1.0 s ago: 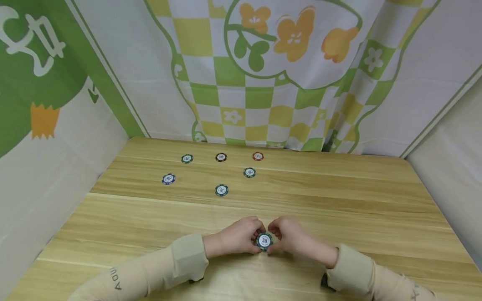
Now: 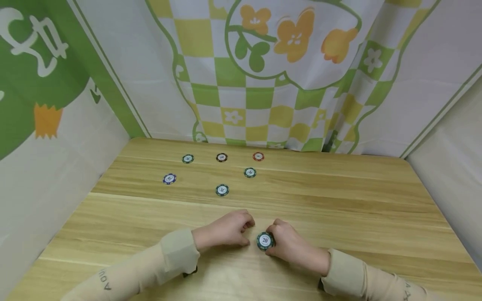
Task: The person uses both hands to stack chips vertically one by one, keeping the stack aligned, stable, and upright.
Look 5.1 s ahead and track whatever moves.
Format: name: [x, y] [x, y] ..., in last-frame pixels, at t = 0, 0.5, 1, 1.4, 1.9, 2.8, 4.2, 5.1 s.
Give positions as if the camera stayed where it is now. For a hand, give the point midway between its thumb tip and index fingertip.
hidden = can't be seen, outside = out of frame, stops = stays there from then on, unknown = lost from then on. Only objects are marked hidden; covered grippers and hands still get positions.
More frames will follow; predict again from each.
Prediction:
green poker chip: [222, 190] [222, 190] [222, 190] [223, 190] [222, 190] [222, 192] [229, 204] [240, 219]
left hand: [244, 231] [233, 208] [225, 199] [219, 194] [218, 188] [219, 191] [224, 201] [235, 214]

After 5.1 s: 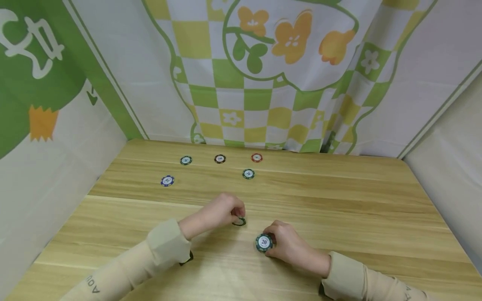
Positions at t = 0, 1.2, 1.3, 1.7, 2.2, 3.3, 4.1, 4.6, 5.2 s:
green poker chip: [239, 221] [252, 236] [253, 238] [257, 240] [261, 242] stops
left hand: [234, 216] [244, 228] [245, 229] [246, 233] [249, 236] [252, 237] [247, 231] [239, 200] [243, 187]

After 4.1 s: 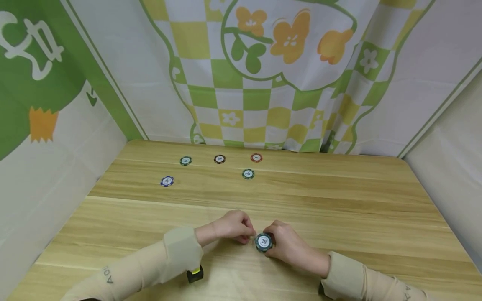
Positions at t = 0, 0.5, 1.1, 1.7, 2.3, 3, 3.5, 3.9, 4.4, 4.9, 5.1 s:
green poker chip: [248, 174] [248, 174] [248, 174] [248, 174] [251, 175] [250, 178] [249, 182] [247, 184] [246, 188] [246, 196] [247, 201]
left hand: [247, 231] [239, 200] [243, 187] [246, 179] [248, 174] [245, 178] [244, 182] [243, 183] [240, 187] [240, 195] [241, 199]

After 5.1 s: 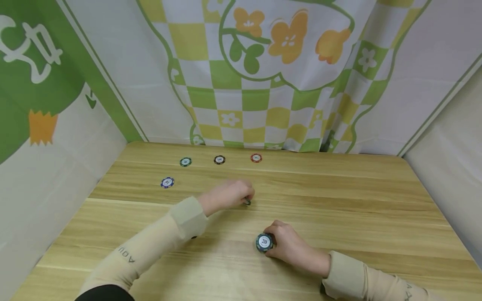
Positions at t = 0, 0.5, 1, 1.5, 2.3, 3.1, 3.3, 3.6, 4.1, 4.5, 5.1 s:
green poker chip: [246, 201] [248, 215] [246, 224] [246, 232] [252, 239] [259, 240] [261, 241] [263, 242] stops
left hand: [241, 199] [243, 211] [241, 221] [242, 227] [245, 231] [251, 233] [252, 233] [253, 234] [254, 234] [254, 229] [251, 196]

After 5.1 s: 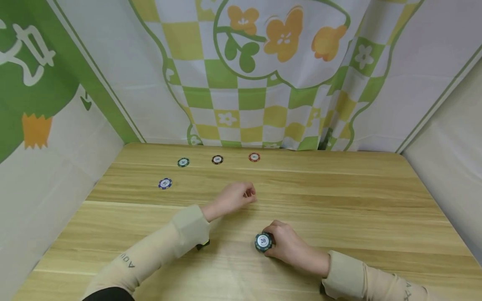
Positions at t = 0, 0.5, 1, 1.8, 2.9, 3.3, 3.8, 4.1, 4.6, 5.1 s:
red poker chip: [255, 157] [255, 157] [255, 157] [255, 157] [257, 158] [256, 161] [256, 164] [255, 167] [255, 169] [256, 178]
left hand: [249, 196] [248, 184] [244, 174] [247, 159] [253, 160] [251, 163] [248, 166] [249, 165] [250, 166] [251, 176]

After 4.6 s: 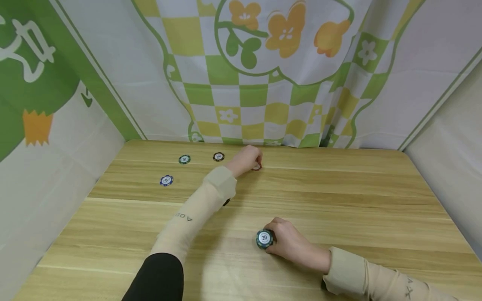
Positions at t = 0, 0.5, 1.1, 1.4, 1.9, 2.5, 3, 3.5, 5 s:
red poker chip: [257, 166] [257, 175] [257, 192] [253, 198] [249, 211] [247, 221] [248, 228] [252, 231] [264, 238]
left hand: [251, 164] [252, 173] [252, 189] [250, 196] [246, 208] [244, 219] [244, 220] [246, 223] [253, 231]

